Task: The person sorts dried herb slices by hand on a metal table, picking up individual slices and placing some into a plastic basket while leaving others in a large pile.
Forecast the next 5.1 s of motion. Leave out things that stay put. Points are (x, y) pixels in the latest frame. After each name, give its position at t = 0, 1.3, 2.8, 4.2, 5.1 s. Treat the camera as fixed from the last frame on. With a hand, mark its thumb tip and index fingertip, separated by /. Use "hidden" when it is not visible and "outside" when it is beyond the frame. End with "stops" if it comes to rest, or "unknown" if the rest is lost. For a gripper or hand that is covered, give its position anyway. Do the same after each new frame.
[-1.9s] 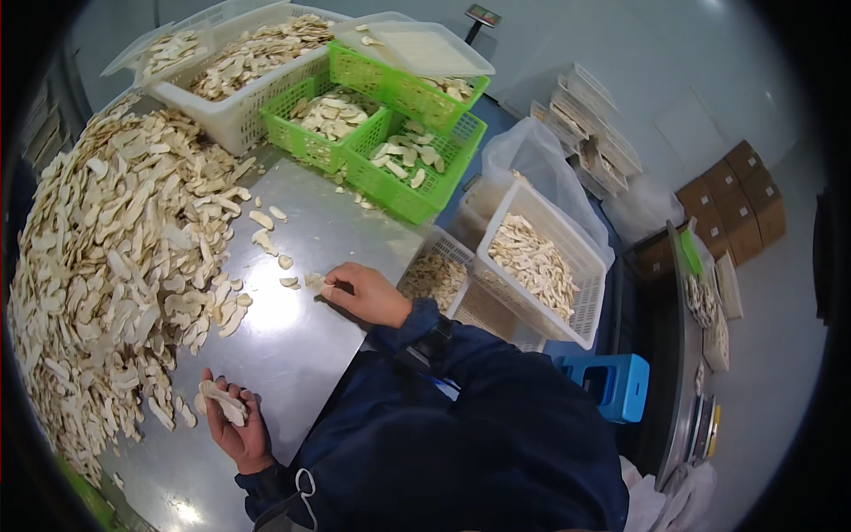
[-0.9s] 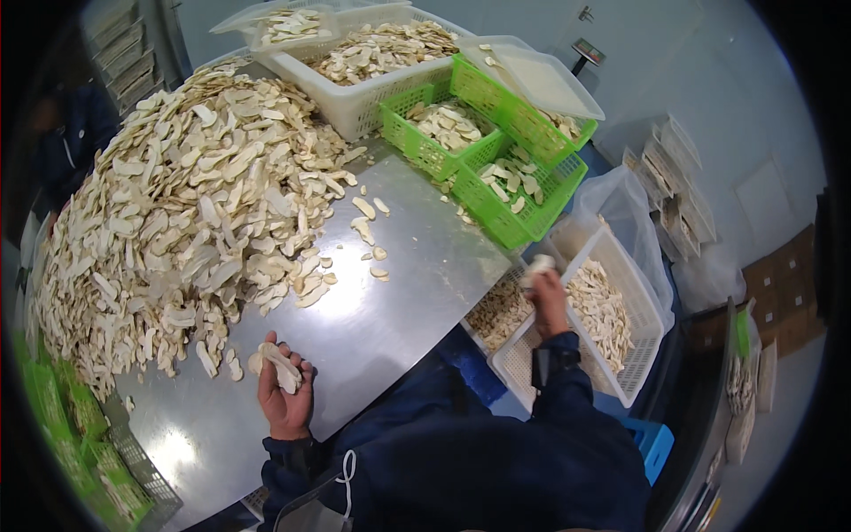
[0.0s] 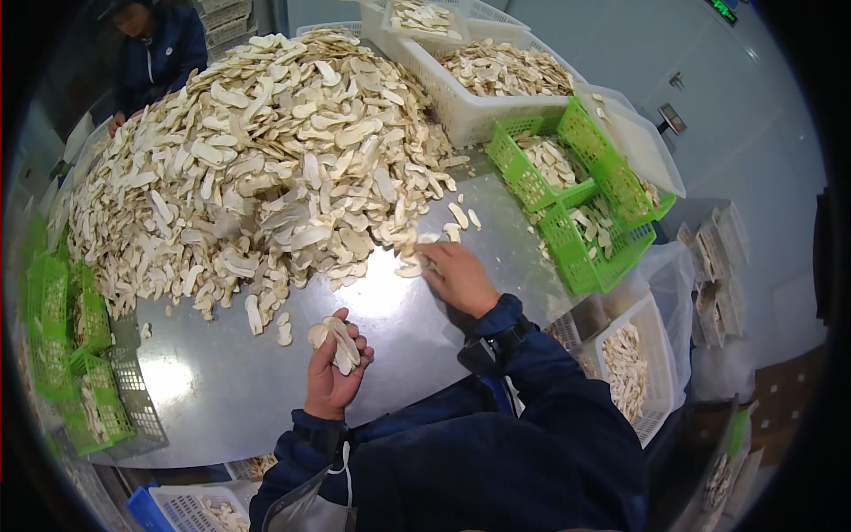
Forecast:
handful of pale herb slices: hidden (381, 291) (328, 351) (327, 357) (327, 362)
left hand: (327, 335)/(343, 312) (324, 331)/(339, 308) (324, 405)/(323, 375) (335, 350)/(342, 343) (325, 349)/(341, 339)
right hand: (426, 272)/(418, 249) (390, 308)/(388, 263) (354, 363)/(340, 346) (464, 238)/(466, 223) (430, 254)/(431, 245)

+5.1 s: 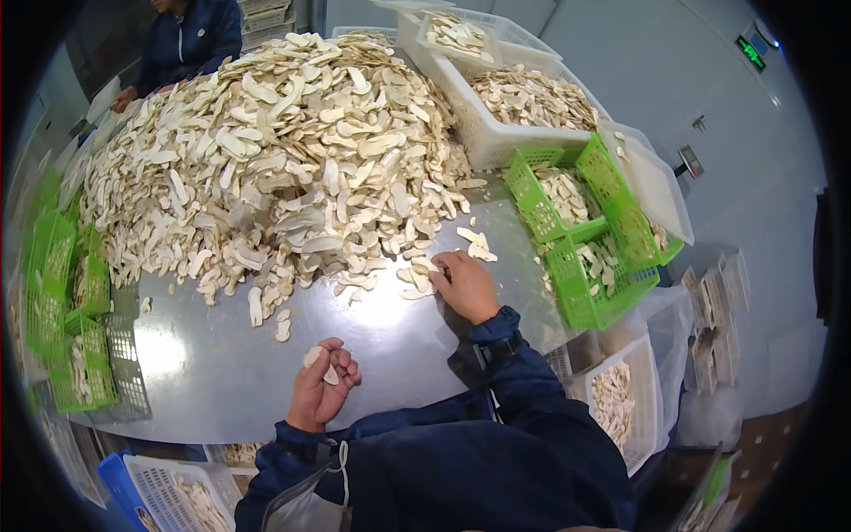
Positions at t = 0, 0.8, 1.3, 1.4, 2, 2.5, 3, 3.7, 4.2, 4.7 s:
narrow curved herb slice: hidden (407, 297) (407, 297) (407, 297) (407, 297) (408, 330) (380, 339) hidden hidden hidden
right hand: (435, 272)/(437, 262) (429, 273)/(428, 251) (443, 257)/(444, 239) (435, 278)/(435, 262) (449, 293)/(453, 283) (425, 315)/(429, 307) (401, 334)/(406, 328) (422, 270)/(424, 257) (399, 276)/(406, 262) (505, 247)/(504, 235)

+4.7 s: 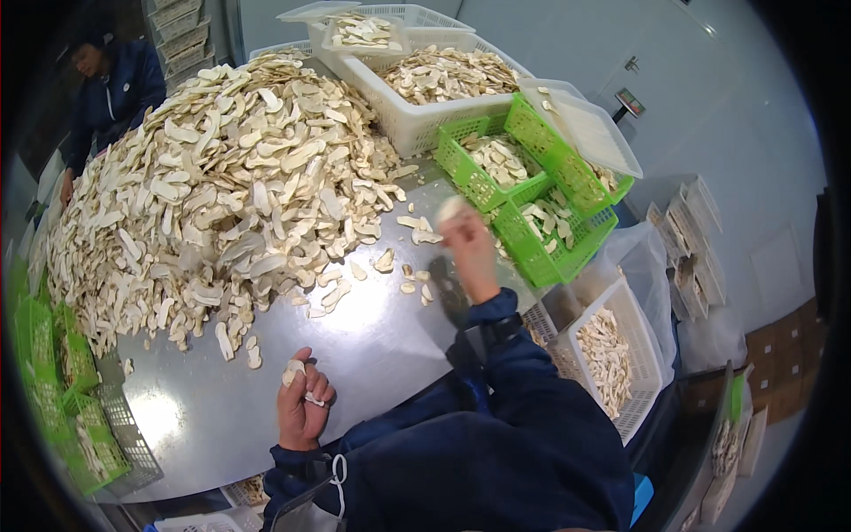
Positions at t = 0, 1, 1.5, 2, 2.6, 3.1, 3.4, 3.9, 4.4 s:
long broad herb slice: hidden hidden hidden (366, 293) (370, 293) (321, 327) (311, 361) (312, 359) (318, 375)
left hand: (297, 372)/(306, 350) (301, 370)/(311, 352) (303, 368)/(312, 350) (302, 370)/(313, 353) (300, 370)/(311, 350) (307, 374)/(312, 348) (304, 372)/(307, 350) (295, 372)/(303, 356) (297, 373)/(301, 368)
right hand: (446, 225)/(443, 213) (389, 250)/(375, 239) (362, 256)/(358, 242) (407, 277)/(392, 266) (376, 298)/(369, 270) (333, 332)/(324, 310) (330, 365)/(318, 353) (339, 356)/(333, 347) (340, 357)/(333, 354)

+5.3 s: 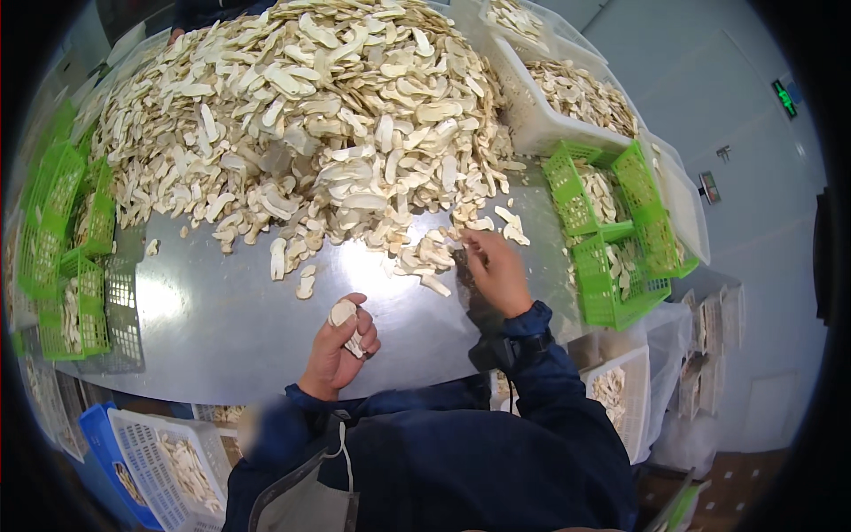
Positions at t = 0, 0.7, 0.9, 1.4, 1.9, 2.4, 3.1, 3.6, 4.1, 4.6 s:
right hand: (470, 255)/(464, 233) (465, 259)/(463, 243) (444, 271)/(451, 247) (441, 270)/(443, 249) (444, 269)/(447, 250) (445, 267)/(445, 256) (460, 255)/(460, 229) (439, 272)/(436, 250) (465, 261)/(468, 250) (522, 247)/(513, 240)

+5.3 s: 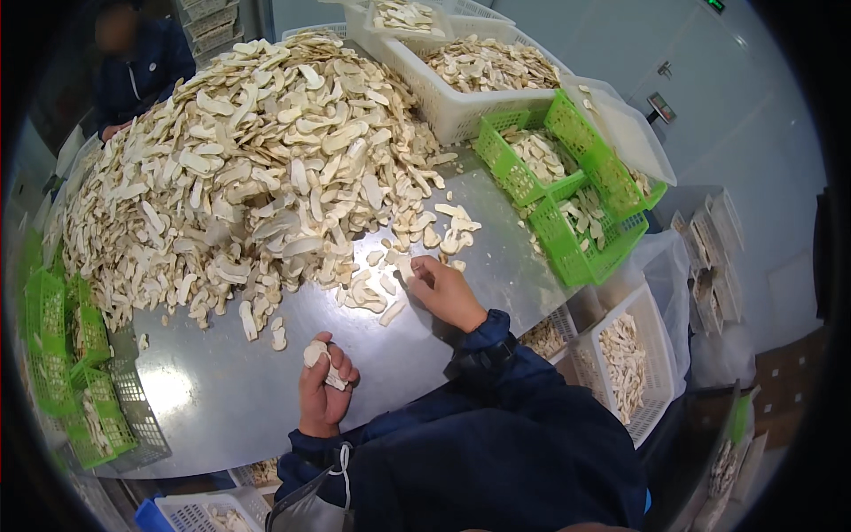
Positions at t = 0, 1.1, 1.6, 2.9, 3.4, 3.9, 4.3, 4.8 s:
right hand: (410, 281)/(413, 268) (381, 303)/(371, 278) (426, 253)/(428, 232) (392, 255)/(389, 235) (427, 229)/(418, 219) (429, 242)/(425, 217) (441, 261)/(440, 253) (467, 277)/(458, 255)

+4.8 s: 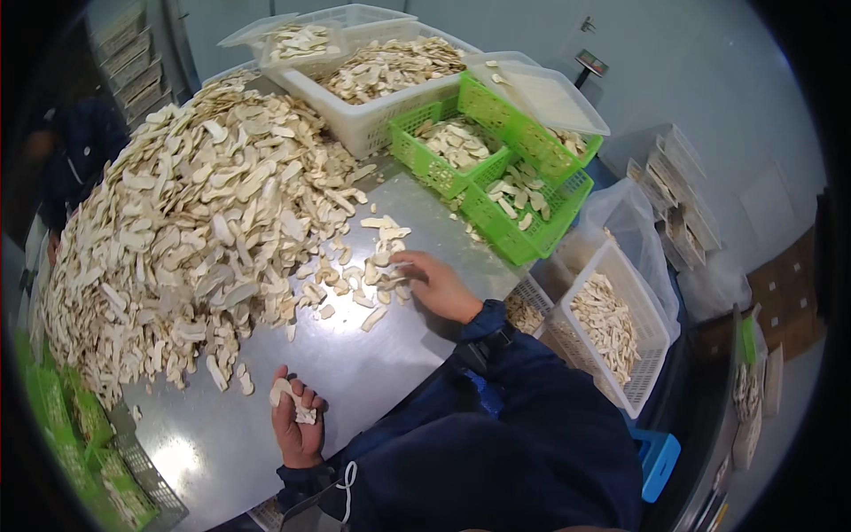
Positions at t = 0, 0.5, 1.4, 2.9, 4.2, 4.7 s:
left hand: (279, 395)/(279, 368) (284, 394)/(283, 368) (294, 388)/(295, 363) stops
right hand: (408, 284)/(393, 265) (393, 293)/(383, 279) (363, 283)/(346, 266) (287, 290)/(276, 249) (349, 279)/(347, 253) (343, 303)/(338, 284)

